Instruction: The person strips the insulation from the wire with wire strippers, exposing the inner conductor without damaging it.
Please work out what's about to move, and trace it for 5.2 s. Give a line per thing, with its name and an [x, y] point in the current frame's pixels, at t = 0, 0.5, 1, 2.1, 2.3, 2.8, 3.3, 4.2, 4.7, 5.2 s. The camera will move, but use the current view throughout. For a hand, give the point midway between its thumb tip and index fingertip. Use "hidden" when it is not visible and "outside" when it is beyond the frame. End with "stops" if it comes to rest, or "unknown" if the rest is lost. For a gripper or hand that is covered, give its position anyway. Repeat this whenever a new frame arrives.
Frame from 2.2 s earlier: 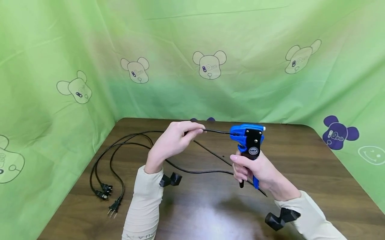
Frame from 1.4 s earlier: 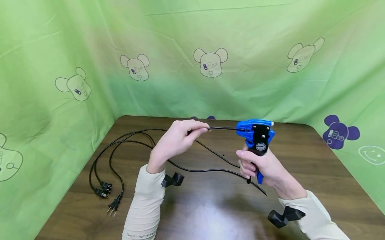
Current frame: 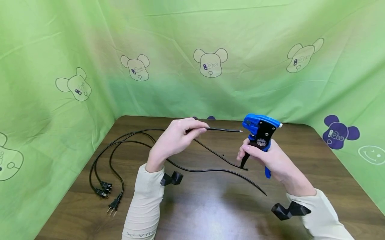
blue and black wire stripper: [262, 137] [270, 134] [276, 132] stops
left hand: [217, 130] [217, 132] [220, 134] [229, 129] [231, 129] [232, 135] [233, 140] [228, 158] [227, 155] [230, 148]
right hand: [254, 148] [261, 143] [266, 141] [266, 142] [266, 141] [266, 141] [266, 141] [263, 134] [264, 135] [268, 140]

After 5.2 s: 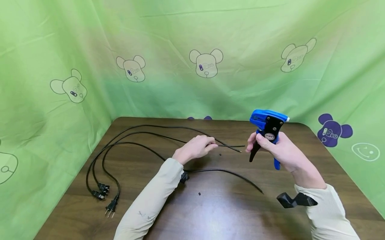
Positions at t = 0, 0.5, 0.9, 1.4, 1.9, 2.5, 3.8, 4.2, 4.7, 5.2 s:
blue and black wire stripper: [270, 132] [271, 135] [273, 134] [267, 139] [262, 147] [257, 146] [256, 146] [254, 148] [251, 149] [250, 146]
black power cord: [144, 133] [144, 135] [143, 138] stops
left hand: [226, 147] [219, 140] [216, 138] [207, 136] [205, 136] [204, 133] stops
right hand: [263, 139] [264, 142] [265, 141] [261, 147] [255, 154] [252, 155] [251, 159] [245, 163] [244, 163] [243, 158]

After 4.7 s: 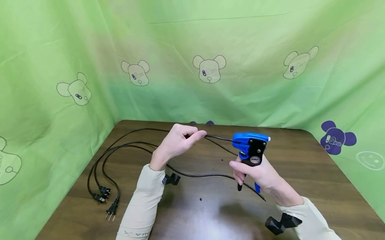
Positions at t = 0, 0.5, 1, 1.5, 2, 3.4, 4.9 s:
blue and black wire stripper: [254, 154] [253, 150] [253, 149] [256, 145] [259, 148] [275, 147] [279, 147]
left hand: [205, 137] [206, 136] [206, 136] [208, 137] [213, 138] [212, 137] [228, 151]
right hand: [247, 168] [246, 163] [248, 162] [252, 159] [253, 161] [262, 153] [284, 155]

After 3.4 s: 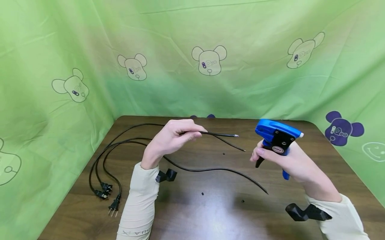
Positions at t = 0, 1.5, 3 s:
blue and black wire stripper: [279, 145] [283, 142] [280, 157]
left hand: [213, 135] [230, 148] [225, 165]
right hand: [265, 151] [288, 150] [292, 159]

